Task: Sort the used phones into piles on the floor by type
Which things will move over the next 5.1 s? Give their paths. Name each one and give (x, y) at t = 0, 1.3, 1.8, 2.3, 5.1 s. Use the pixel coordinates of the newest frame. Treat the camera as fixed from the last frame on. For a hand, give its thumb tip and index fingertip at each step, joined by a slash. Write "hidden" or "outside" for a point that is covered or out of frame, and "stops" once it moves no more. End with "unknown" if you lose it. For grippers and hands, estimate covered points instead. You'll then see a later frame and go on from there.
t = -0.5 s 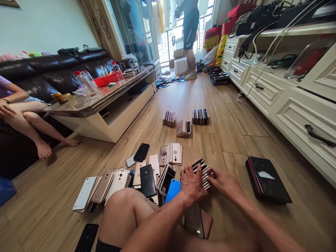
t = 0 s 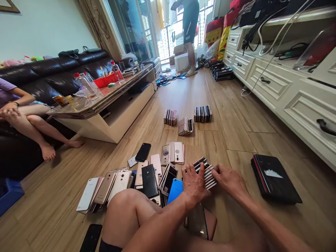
stack of phones with pink back: (205, 175) (198, 169) (193, 162) (192, 161) (207, 175)
black phone with white patch: (276, 178) (309, 176) (323, 166) (290, 175) (280, 175)
left hand: (208, 189)/(201, 163) (192, 171)/(191, 153) (193, 162)/(185, 151) (192, 161)/(186, 153) (197, 176)/(198, 173)
right hand: (211, 171)/(213, 175) (310, 186)/(321, 186) (335, 181)/outside (297, 182)/(299, 179) (221, 166)/(203, 168)

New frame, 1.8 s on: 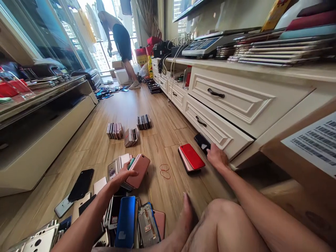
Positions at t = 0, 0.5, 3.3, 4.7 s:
stack of phones with pink back: (137, 172) (135, 171) (150, 179) (169, 192)
black phone with white patch: (203, 143) (195, 154) (190, 156) (190, 156)
turquoise phone: hidden hidden (137, 172) (141, 178)
left hand: (137, 172)/(132, 163) (135, 171)/(132, 165) (143, 184)/(145, 180) (139, 187)/(136, 179)
right hand: (208, 149)/(210, 149) (198, 157)/(200, 155) (160, 165)/(150, 173) (167, 177)/(174, 169)

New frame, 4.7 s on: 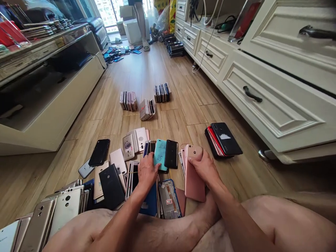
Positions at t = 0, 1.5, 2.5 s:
stack of phones with pink back: (193, 174) (195, 181) (195, 181)
turquoise phone: (160, 155) (156, 149) (175, 163)
plain black phone: (171, 154) (169, 165) (180, 171)
left hand: (158, 163)/(154, 155) (152, 155)/(151, 156) (171, 176)/(174, 175)
right hand: (190, 158)/(199, 150) (179, 156)/(171, 147) (175, 144)/(173, 144)

